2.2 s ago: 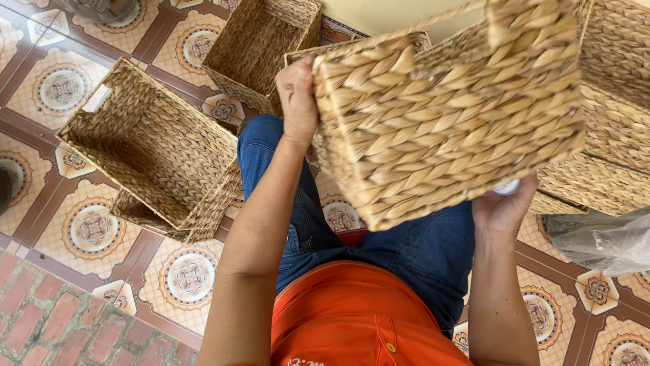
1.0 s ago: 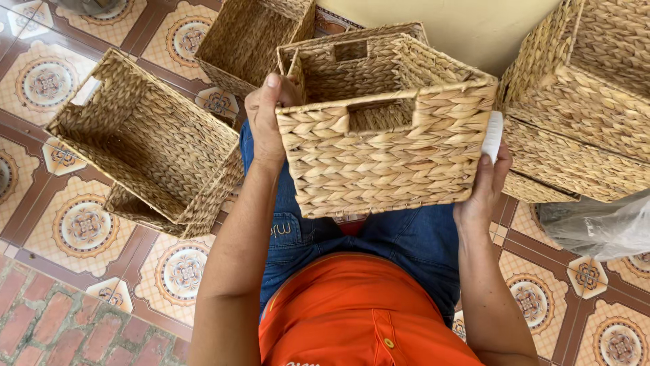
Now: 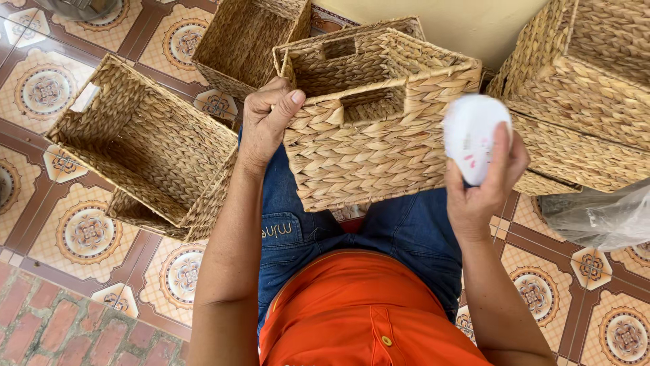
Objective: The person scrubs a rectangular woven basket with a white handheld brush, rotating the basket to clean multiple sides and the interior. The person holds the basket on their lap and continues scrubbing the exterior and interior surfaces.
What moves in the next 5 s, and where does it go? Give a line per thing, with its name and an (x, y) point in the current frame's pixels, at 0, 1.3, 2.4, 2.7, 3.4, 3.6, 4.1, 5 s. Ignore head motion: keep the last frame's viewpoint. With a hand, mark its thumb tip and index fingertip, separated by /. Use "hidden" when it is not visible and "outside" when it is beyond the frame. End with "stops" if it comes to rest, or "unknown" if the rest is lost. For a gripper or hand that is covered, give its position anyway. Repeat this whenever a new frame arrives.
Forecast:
white oval scrub brush: (476, 137) (458, 128) (297, 168) (414, 134) (370, 160) (449, 145) (325, 191) (473, 157)
left hand: (302, 92)/(292, 117) (297, 89)/(285, 115) (288, 87)/(283, 113) (295, 93)/(284, 117) (291, 91)/(283, 115) (291, 89)/(282, 115) (292, 91)/(285, 116) (295, 72)/(285, 105)
right hand: (446, 156)/(495, 126) (431, 147)/(480, 115) (295, 195)/(313, 152) (396, 156)/(434, 122) (361, 182)/(382, 148) (417, 167)/(462, 139) (328, 216)/(331, 181) (456, 179)/(501, 149)

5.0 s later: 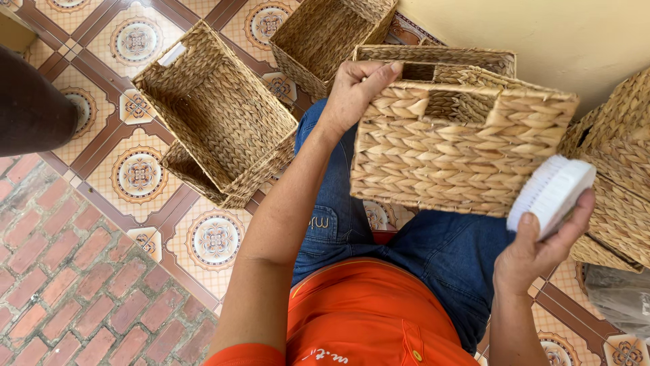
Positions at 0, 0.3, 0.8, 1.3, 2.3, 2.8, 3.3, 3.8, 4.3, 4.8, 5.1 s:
rectangular woven basket with handle slots: (457, 140) (455, 107) (458, 107) (464, 102) (463, 112) (470, 111) (466, 109) stops
white oval scrub brush: (551, 197) (467, 161) (540, 145) (439, 137) (508, 121) (590, 100) (559, 94) (513, 126) (487, 151) (529, 154) (507, 148)
left hand: (394, 66)/(372, 96) (397, 45)/(390, 72) (404, 46)/(387, 73) (398, 41)/(386, 66) (405, 52)/(385, 76) (411, 53)/(386, 77) (409, 53)/(389, 76) (405, 50)/(383, 74) (404, 46)/(387, 71) (404, 47)/(384, 74) (404, 44)/(381, 73)
right hand: (525, 215)/(587, 197) (443, 178)/(494, 146) (504, 156)/(566, 133) (419, 160)/(464, 122) (473, 139)/(545, 112) (550, 112)/(631, 92) (518, 111)/(599, 89) (481, 147)/(549, 121) (465, 168)/(522, 139) (494, 171)/(559, 148) (472, 161)/(536, 139)

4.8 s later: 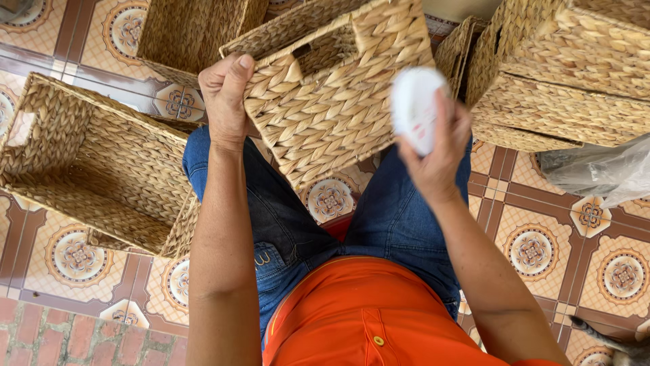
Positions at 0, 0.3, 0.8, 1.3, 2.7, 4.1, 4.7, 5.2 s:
white oval scrub brush: (418, 110) (395, 114) (356, 113) (316, 127) (270, 118) (294, 172) (305, 170) (331, 149)
left hand: (245, 58)/(244, 91) (244, 54)/(241, 90) (248, 59)/(247, 93) (242, 59)/(251, 90) (226, 61)/(260, 83) (236, 56)/(245, 87) (234, 56)/(240, 88) (229, 58)/(234, 90)
right hand: (397, 136)/(439, 95) (372, 136)/(413, 99) (349, 136)/(372, 94) (313, 155)/(329, 107) (272, 147)/(274, 96) (289, 200)/(299, 158) (306, 194)/(315, 157) (321, 174)/(343, 136)

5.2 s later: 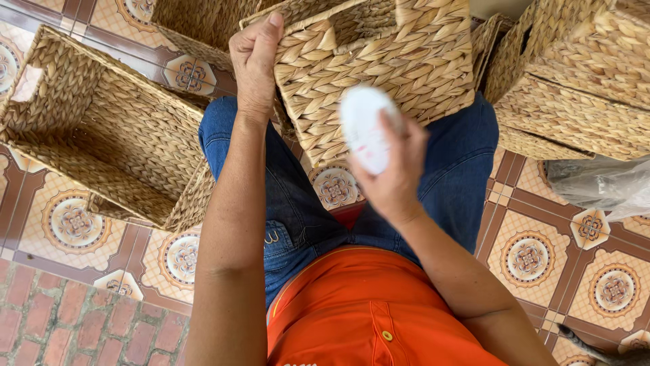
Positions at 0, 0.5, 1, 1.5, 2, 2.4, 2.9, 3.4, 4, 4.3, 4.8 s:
rectangular woven basket with handle slots: (374, 67) (379, 68) (383, 61) (384, 63) (380, 62) (379, 63) (385, 56) stops
white oval scrub brush: (370, 128) (486, 73) (370, 120) (345, 126) (403, 75) (456, 48) (405, 79) (340, 134) (348, 130) (457, 68) (379, 91)
right hand: (353, 154)/(388, 114) (450, 99)/(510, 65) (363, 151)/(389, 106) (336, 158)/(368, 108) (372, 109)/(426, 59) (424, 74)/(485, 30) (384, 111)/(428, 64) (330, 164)/(355, 118) (340, 158)/(368, 114) (426, 90)/(486, 53) (366, 125)/(398, 76)

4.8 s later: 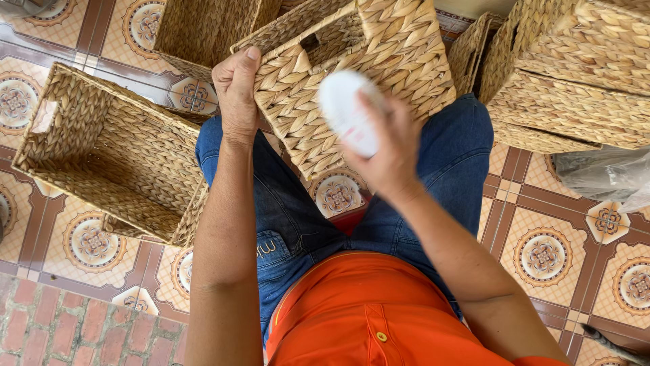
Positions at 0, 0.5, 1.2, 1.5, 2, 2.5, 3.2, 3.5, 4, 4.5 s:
rectangular woven basket with handle slots: (353, 79) (350, 82) (354, 76) (358, 80) (322, 65) (287, 50) (395, 134) (383, 134) (375, 127) (366, 126)
white oval scrub brush: (351, 112) (303, 136) (320, 156) (452, 80) (451, 89) (470, 99) (511, 116) (529, 124) (527, 111) (284, 175)
right hand: (345, 143)/(366, 97) (302, 168)/(316, 120) (322, 177)/(336, 137) (424, 101)/(473, 66) (442, 110)/(475, 76) (485, 111)/(479, 89) (569, 122)/(542, 92) (526, 134)/(540, 111) (518, 124)/(548, 102) (291, 207)/(295, 161)

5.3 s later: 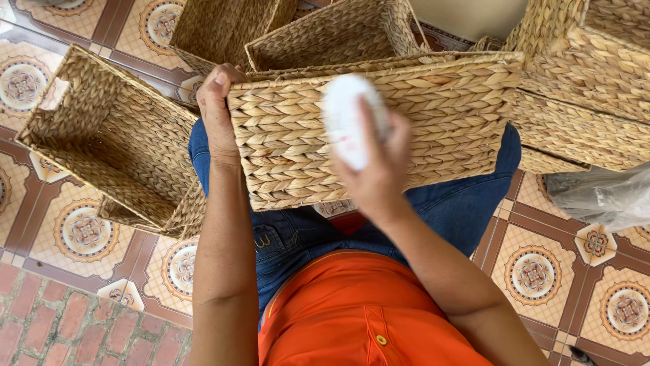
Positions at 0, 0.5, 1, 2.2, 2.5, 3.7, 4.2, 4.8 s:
white oval scrub brush: (354, 120) (503, 89) (394, 130) (396, 138) (395, 140) (344, 110) (466, 105) (300, 156)
left hand: (219, 72)/(239, 91) (225, 73)/(245, 94) (245, 66)/(245, 56) (301, 20)/(298, 42) (397, 65)/(390, 54) (218, 56)/(251, 78) (217, 60)/(250, 79) (219, 65)/(253, 77)
right hand: (334, 149)/(364, 104) (476, 112)/(529, 76) (374, 156)/(407, 111) (375, 163)/(411, 124) (375, 164)/(411, 124) (321, 141)/(355, 95) (430, 130)/(477, 96) (301, 185)/(306, 144)

